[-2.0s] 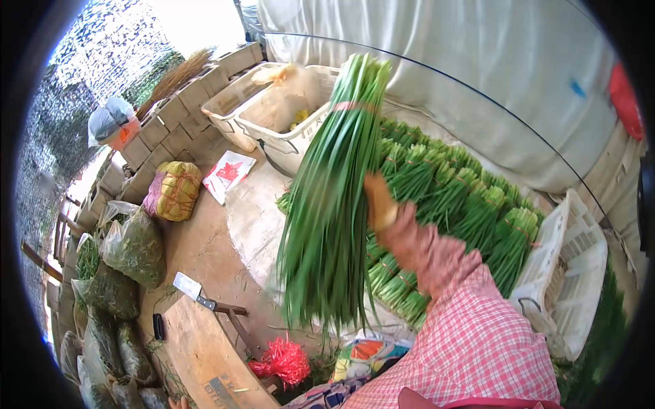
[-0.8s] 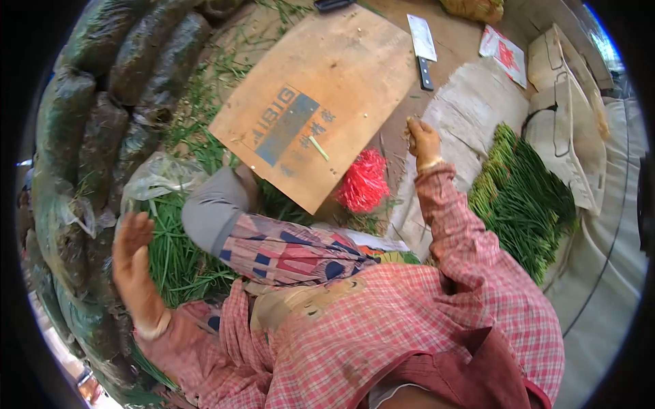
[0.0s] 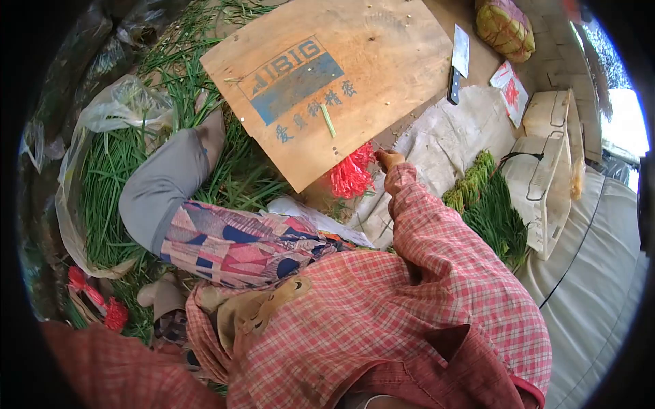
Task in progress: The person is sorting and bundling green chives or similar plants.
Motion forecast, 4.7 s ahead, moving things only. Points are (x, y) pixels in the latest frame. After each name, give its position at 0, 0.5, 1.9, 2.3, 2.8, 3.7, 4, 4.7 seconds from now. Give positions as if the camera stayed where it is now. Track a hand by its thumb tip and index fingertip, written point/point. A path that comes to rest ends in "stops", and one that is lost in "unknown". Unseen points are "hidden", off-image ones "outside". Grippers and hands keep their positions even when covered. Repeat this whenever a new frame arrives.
red tying string: (368, 155) (445, 172) (334, 55) stops
open clear plastic bag of chives: (107, 174) (107, 174) (114, 183) (141, 160) (143, 172) (142, 176) (118, 183) (118, 183)
loose bunch of chives: hidden hidden hidden hidden hidden (112, 125) (106, 130) (67, 159)
left hand: (461, 405)/(582, 242) outside (79, 189)/(80, 183) (94, 134)/(98, 131) (106, 119)/(100, 99) (114, 143)/(105, 124) (113, 144)/(101, 129) (69, 185)/(72, 169)
right hand: (376, 151)/(376, 154) (486, 173)/(481, 173) (99, 107)/(97, 106) (120, 76)/(128, 91) (147, 88)/(150, 87) (161, 59)/(166, 56) (102, 117)/(89, 94) (72, 130)/(75, 119)

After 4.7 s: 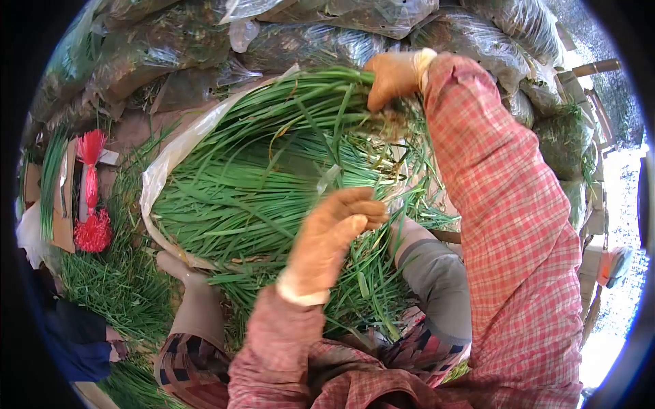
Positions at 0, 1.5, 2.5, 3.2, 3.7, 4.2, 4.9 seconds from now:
loose bunch of chives: (302, 104) (302, 251) (315, 310) (230, 344) hidden (241, 309) (207, 407)
loose bunch of chives: hidden hidden hidden (307, 257) (310, 179) (331, 201) (331, 201)
left hand: (358, 206)/(360, 179) (338, 330)/(347, 325) (326, 352)/(328, 337) (269, 383)/(275, 372) unknown
right hand: (374, 114)/(373, 101) (344, 324)/(356, 305) (344, 341)/(339, 321) (320, 303)/(314, 286) (352, 224)/(363, 204) (251, 338)/(249, 307) outside/(265, 405)

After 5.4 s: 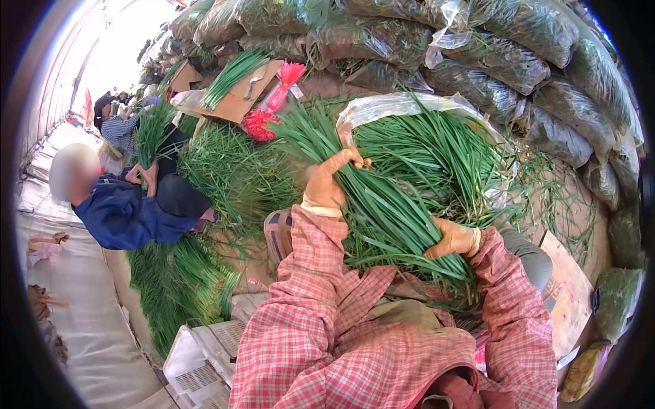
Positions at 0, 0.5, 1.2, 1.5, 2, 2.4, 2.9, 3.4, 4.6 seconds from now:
loose bunch of chives: (381, 202) (430, 230) (353, 247) (297, 265) (301, 263) (298, 212) (413, 198) (337, 42) (282, 247)
left hand: (345, 151)/(350, 135) (397, 173)/(399, 204) (310, 191)/(327, 224) (196, 241)/(211, 274) (163, 220)/(174, 259) (153, 85)/(157, 74) (276, 4)/(265, 17) outside (186, 259)/(192, 269)
right hand: (426, 259)/(406, 219) (452, 249)/(457, 210) (351, 273)/(374, 192) (358, 271)/(352, 229) (383, 275)/(377, 249) (398, 297)/(385, 271) (480, 310)/(466, 291) (489, 331)/(491, 313) (481, 234)/(479, 247)

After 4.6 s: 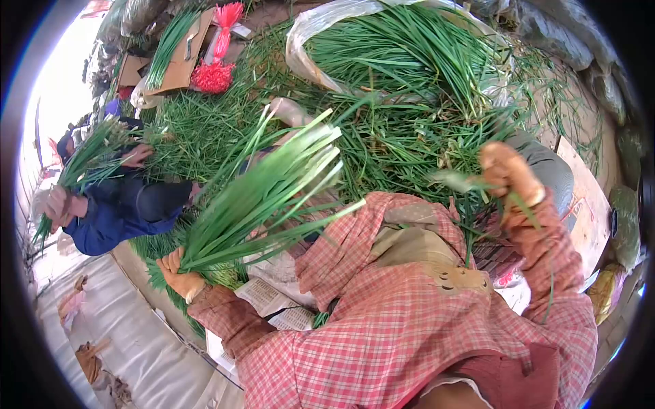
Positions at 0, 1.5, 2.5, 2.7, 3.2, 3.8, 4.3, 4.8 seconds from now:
loose bunch of chives: (261, 199) (289, 200) (282, 190) (281, 191) (281, 195) (292, 192) (276, 203) (287, 192)
left hand: (170, 253)/(179, 259) (212, 237)/(214, 236) (215, 244)/(206, 242) (209, 244)/(204, 243) (204, 238)/(205, 241) (206, 239)/(207, 242) (204, 253)/(206, 257) (211, 245)/(209, 249)
right hand: (490, 145)/(489, 163) (372, 191)/(367, 197) (475, 119)/(477, 113) (374, 172)/(363, 147) (358, 201)/(361, 203) (499, 138)/(502, 131) (304, 188)/(316, 185) (348, 198)/(341, 171)

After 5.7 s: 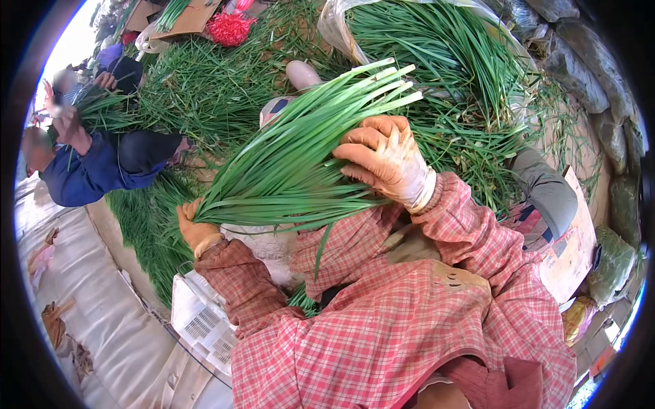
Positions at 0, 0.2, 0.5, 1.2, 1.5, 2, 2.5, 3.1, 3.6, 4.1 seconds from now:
loose bunch of chives: (292, 158) (289, 157) (297, 158) (309, 168) (300, 168) (299, 165) (291, 161) (297, 161) (304, 161) (298, 160)
left hand: (195, 203)/(192, 202) (192, 203)/(193, 205) (194, 202)/(191, 199) (203, 189)/(205, 185) (198, 200)/(203, 198) (205, 203)/(204, 199) (225, 212)/(220, 211) (229, 211)/(222, 209) (232, 211)/(224, 208) (230, 211)/(225, 213)
right hand: (349, 167)/(339, 154) (339, 172)/(331, 160) (361, 166)/(363, 159) (504, 169)/(509, 158) (401, 158)/(423, 122) (421, 131)/(422, 123) (416, 147)/(413, 127) (411, 111)/(405, 84) (382, 116)/(377, 115) (504, 132)/(515, 120)

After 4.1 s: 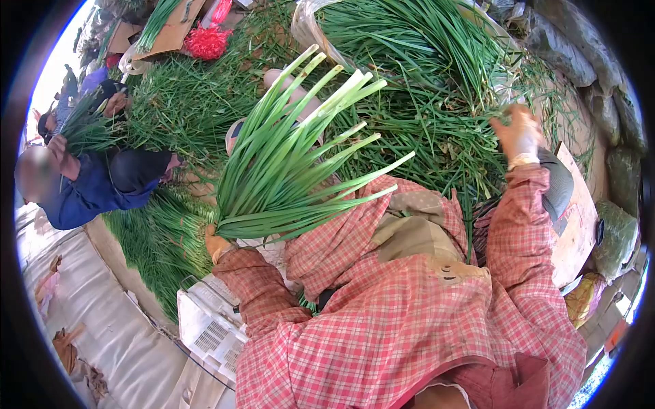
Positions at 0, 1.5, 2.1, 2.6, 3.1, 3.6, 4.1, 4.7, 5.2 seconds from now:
loose bunch of chives: (285, 166) (275, 169) hidden (481, 149) (538, 117) (491, 145) (484, 161) (453, 173) (448, 172)
left hand: (222, 223)/(218, 225) (191, 225)/(197, 230) unknown
right hand: (486, 114)/(497, 100) (392, 139)/(391, 134) (346, 149)/(212, 242) (504, 128)/(434, 88) (531, 221)/(497, 145) (482, 251)/(476, 219) (470, 260)/(463, 238) (464, 265)/(455, 240) (460, 262)/(456, 238)

